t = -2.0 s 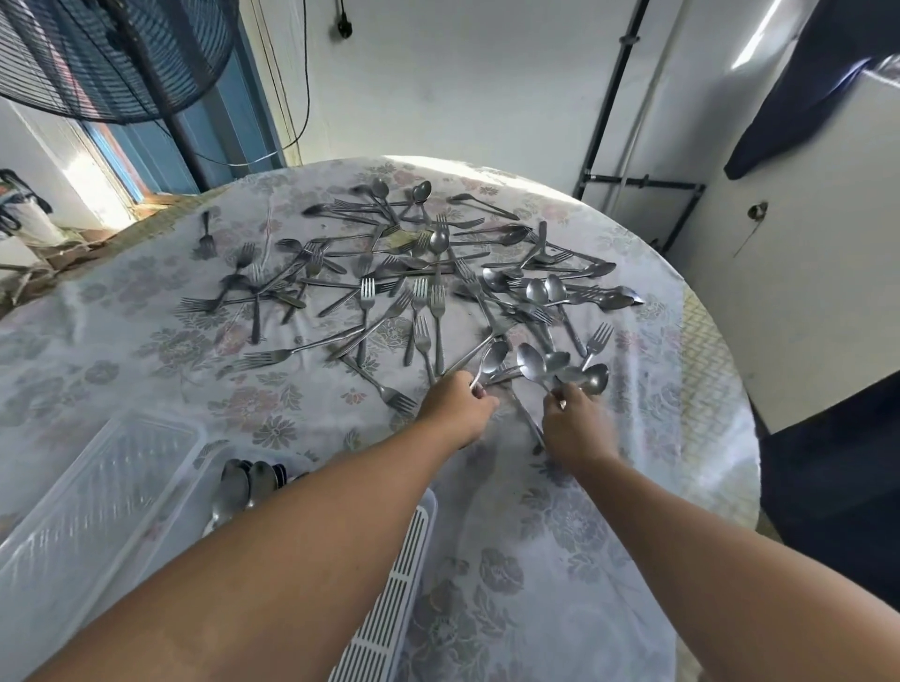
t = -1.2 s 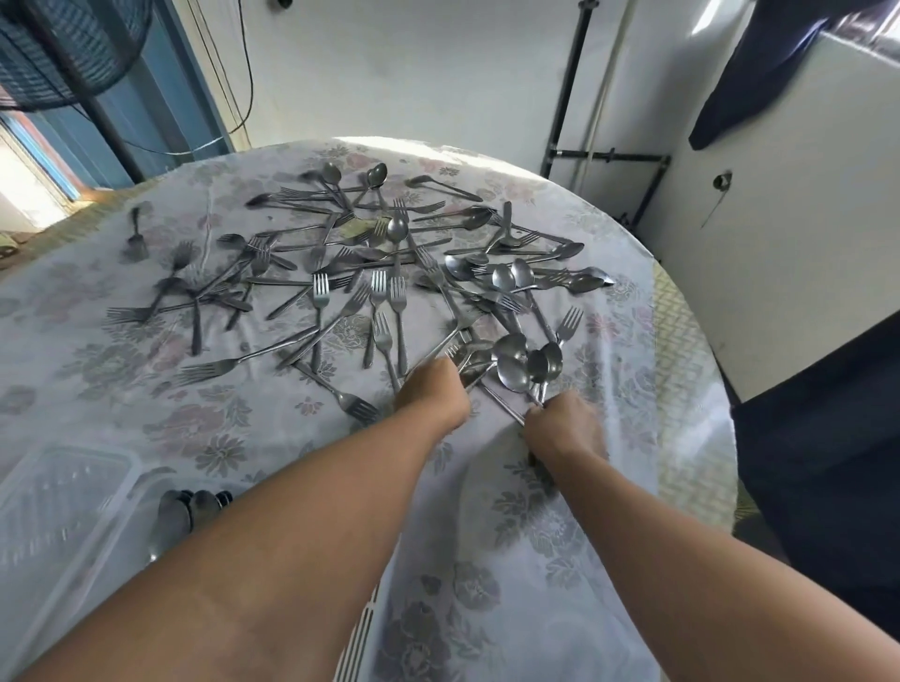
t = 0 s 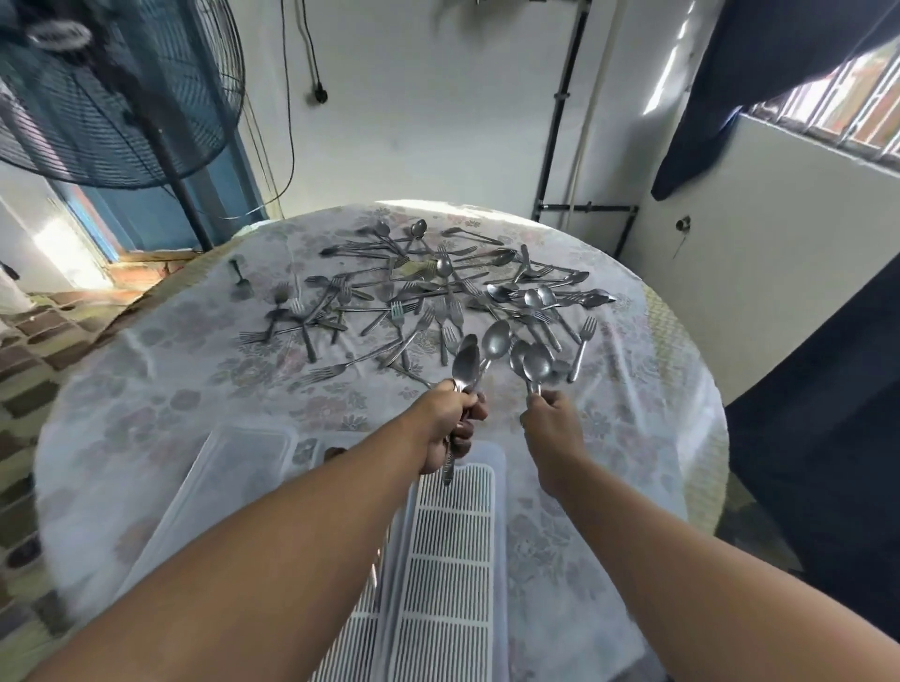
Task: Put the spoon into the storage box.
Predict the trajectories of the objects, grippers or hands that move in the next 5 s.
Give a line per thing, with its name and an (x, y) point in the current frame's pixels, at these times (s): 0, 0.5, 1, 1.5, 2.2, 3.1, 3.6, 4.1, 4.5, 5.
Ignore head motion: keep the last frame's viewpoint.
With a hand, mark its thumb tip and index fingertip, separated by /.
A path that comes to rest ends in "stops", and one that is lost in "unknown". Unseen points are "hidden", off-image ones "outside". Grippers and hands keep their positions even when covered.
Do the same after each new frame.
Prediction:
bunch of metal spoons: (465, 382) (379, 431) (310, 456) (326, 471) (316, 486) hidden hidden hidden hidden hidden
bunch of metal spoons: (534, 377) (427, 400) (363, 455) (375, 485) (350, 482) hidden hidden hidden hidden hidden
left hand: (468, 402)/(477, 401) (383, 451)/(390, 449) (319, 471)/(329, 491) (318, 483)/(329, 505) (345, 503)/(335, 499) (350, 516)/(351, 455) (346, 503)/(350, 463) (370, 526)/(375, 465) (357, 509)/(357, 473) (425, 413)/(426, 406)
right hand: (534, 396)/(527, 399) (408, 415)/(409, 442) (351, 480)/(346, 502) (356, 532)/(374, 507) (352, 473)/(356, 471) (347, 475)/(379, 457) (386, 488)/(371, 441) (381, 492)/(390, 447) (368, 475)/(382, 467) (443, 415)/(445, 414)

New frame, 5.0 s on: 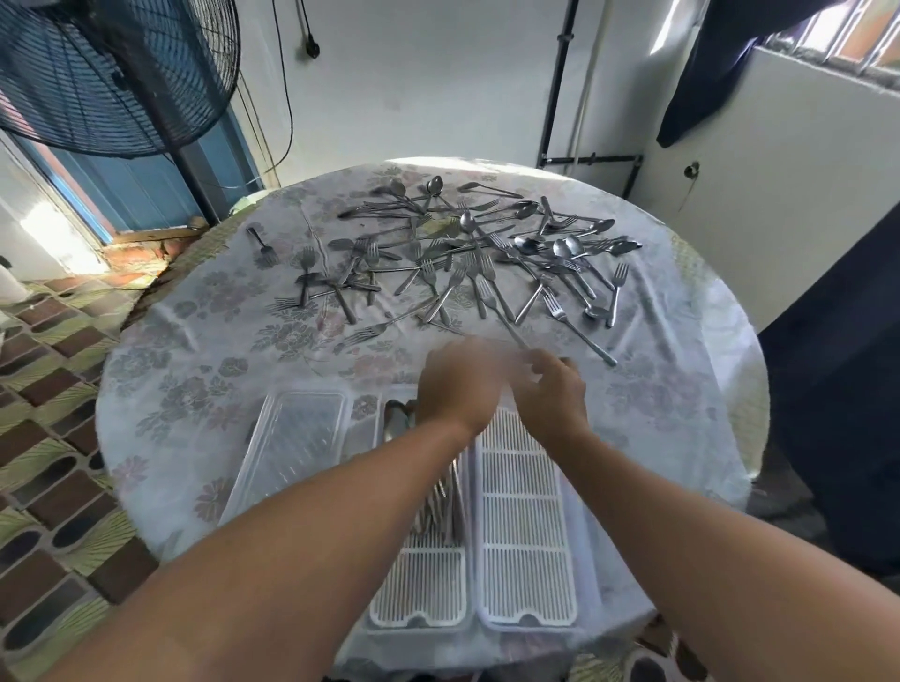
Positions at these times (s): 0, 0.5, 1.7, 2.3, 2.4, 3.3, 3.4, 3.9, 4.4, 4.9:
metal spoon: (564, 256) (564, 256) (564, 256) (566, 257) (561, 263) (572, 268) (574, 269) (564, 277) (562, 281) (536, 310)
bunch of metal spoons: (616, 247) (616, 247) (616, 247) (616, 247) (616, 247) (627, 243) (628, 242) (589, 258) (599, 264) (577, 230)
left hand: (490, 359)/(488, 352) (582, 315)/(579, 317) (583, 292)/(588, 287) (596, 270)/(582, 268) (592, 275)/(575, 276) (609, 264)/(614, 257) (609, 265)/(614, 258) (598, 273)/(608, 268) (596, 281)/(601, 268) (561, 296)/(578, 299)
right hand: (506, 359)/(506, 359) (608, 314)/(607, 318) (611, 269)/(607, 269) (597, 265)/(601, 274) (598, 258)/(600, 269) (609, 259)/(610, 237) (609, 257)/(604, 232) (615, 250)/(607, 252) (608, 258)/(604, 259) (587, 229)/(580, 229)

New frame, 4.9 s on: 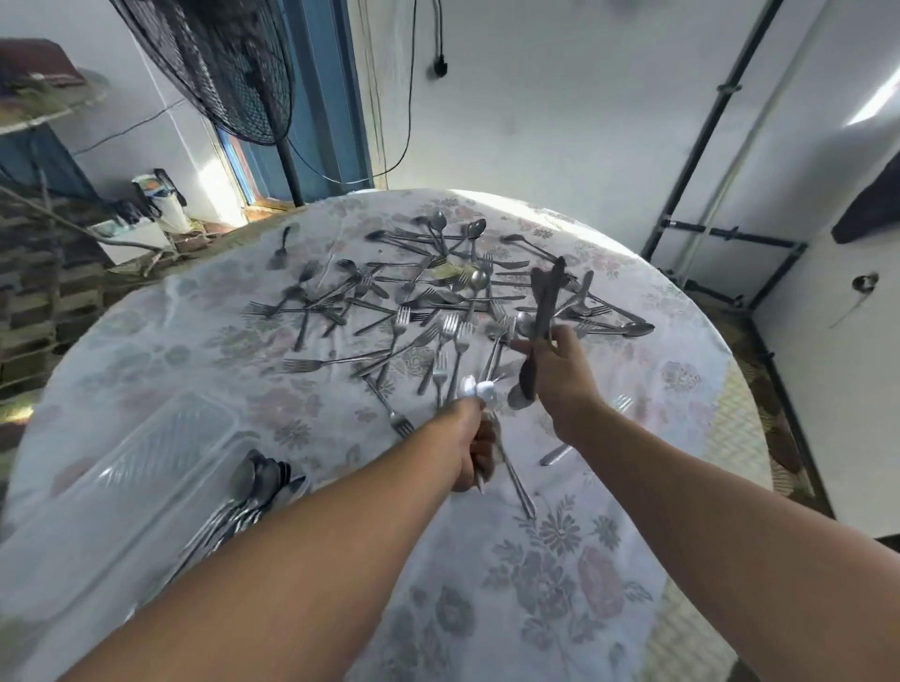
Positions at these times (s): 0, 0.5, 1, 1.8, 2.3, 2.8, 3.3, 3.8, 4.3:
metal spoon: (472, 408) (393, 391) (273, 361) (239, 436) (248, 469) (227, 476) (208, 469) (199, 505) hidden
bunch of metal spoons: (540, 335) (400, 381) (294, 365) (224, 482) (236, 501) (241, 500) (218, 504) (218, 503) hidden
left hand: (486, 408)/(485, 424) (422, 376)/(417, 401) (298, 369)/(294, 384) (231, 453)/(237, 459) (211, 493)/(233, 492) (199, 502)/(207, 521) (184, 501)/(193, 517) (197, 534)/(188, 563) (185, 537)/(225, 492)
right hand: (542, 340)/(533, 337) (413, 385)/(396, 365) (329, 389)/(317, 360) (194, 499)/(199, 511) (212, 519)/(214, 535) (214, 535)/(263, 510) (208, 536)/(218, 521) (220, 482)/(219, 489) (237, 494)/(250, 497)

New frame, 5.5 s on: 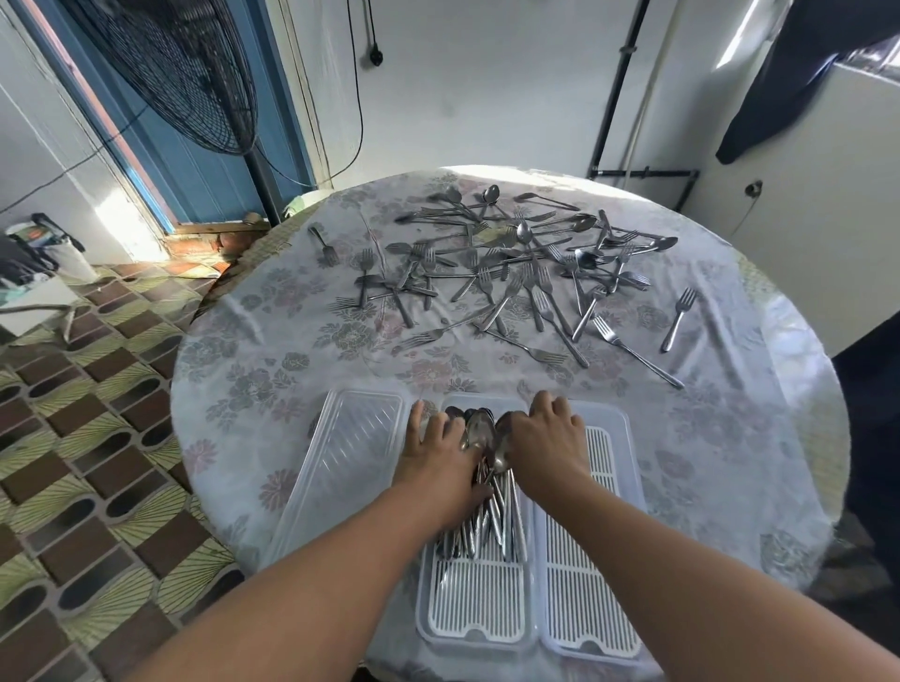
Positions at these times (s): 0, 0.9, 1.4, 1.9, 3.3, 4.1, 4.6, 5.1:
bunch of metal spoons: hidden hidden hidden hidden hidden (595, 251) (601, 252) (616, 246)
left hand: (497, 481)/(485, 427) (497, 466)/(486, 423) (500, 473)/(493, 434) (523, 379)/(517, 375) (640, 273)/(637, 282) (605, 265)/(608, 267) (607, 252)/(589, 267) (625, 255)/(623, 258)
right hand: (513, 449)/(516, 424) (492, 456)/(512, 409) (495, 440)/(511, 420) (538, 383)/(544, 373) (647, 271)/(645, 275) (644, 248)/(638, 245) (656, 253)/(649, 250) (660, 255)/(647, 256)

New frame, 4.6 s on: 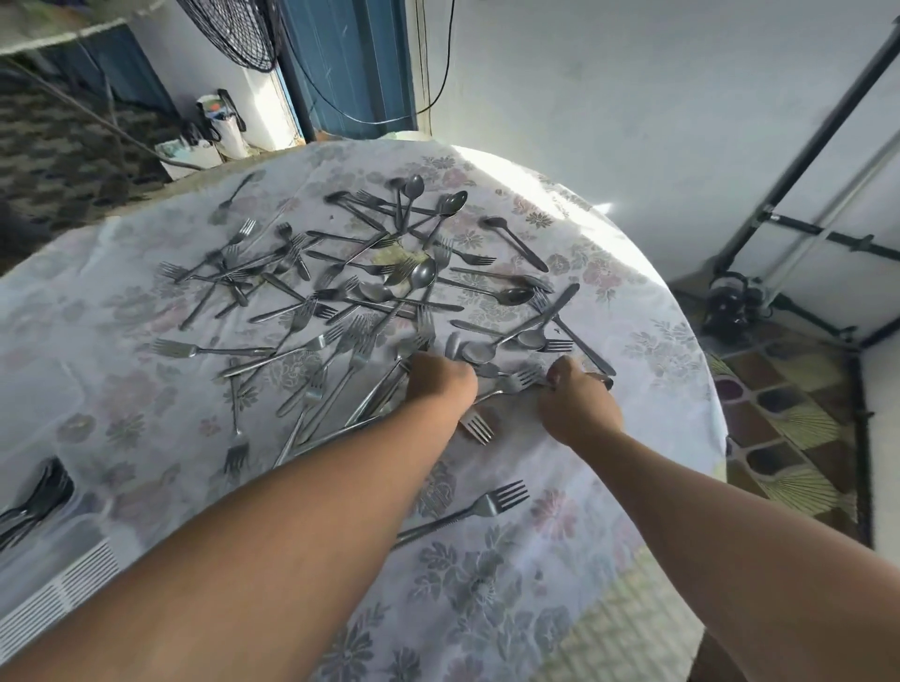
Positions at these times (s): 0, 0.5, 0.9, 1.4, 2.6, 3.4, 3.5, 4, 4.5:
bunch of metal spoons: (453, 352) (470, 356) (490, 371) (455, 334) (370, 302) (375, 300) (368, 297) (378, 304) (391, 303)
bunch of metal spoons: (588, 378) (569, 387) (567, 393) (547, 384) (493, 311) (476, 285) (474, 286) (475, 307) (475, 332)
left hand: (449, 357)/(428, 363) (470, 375)/(476, 377) (509, 395)/(490, 392) (476, 347)/(455, 357) (378, 296)/(388, 308) (390, 310)/(385, 310) (376, 305)/(373, 300) (384, 320)/(373, 320) (396, 321)/(392, 320)
right hand: (553, 394)/(555, 382) (548, 402)/(544, 391) (535, 401)/(556, 396) (545, 398)/(555, 414) (509, 311)/(514, 309) (498, 301)/(493, 297) (499, 307)/(498, 305) (479, 315)/(486, 323) (458, 326)/(458, 337)

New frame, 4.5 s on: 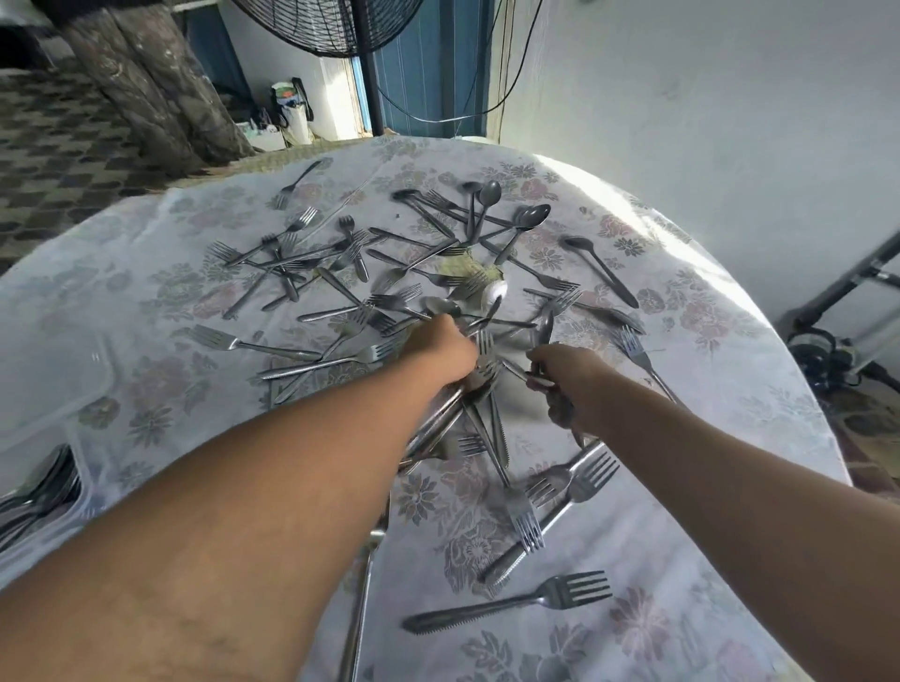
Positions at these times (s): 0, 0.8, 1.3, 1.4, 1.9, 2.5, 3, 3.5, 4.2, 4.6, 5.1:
bunch of metal spoons: (457, 321) (231, 363) (126, 380) (96, 367) outside outside outside outside outside outside outside
bunch of metal spoons: (551, 368) (378, 398) (242, 417) (207, 410) (6, 460) outside outside outside (0, 493) outside outside
left hand: (461, 343)/(455, 341) (248, 390)/(209, 400) (151, 412)/(154, 428) (120, 403)/(126, 418) outside outside outside outside outside outside outside
right hand: (534, 360)/(533, 373) (361, 373)/(352, 400) (218, 401)/(226, 429) (184, 406)/(191, 434) outside outside outside outside/(10, 524) outside/(49, 500) outside outside

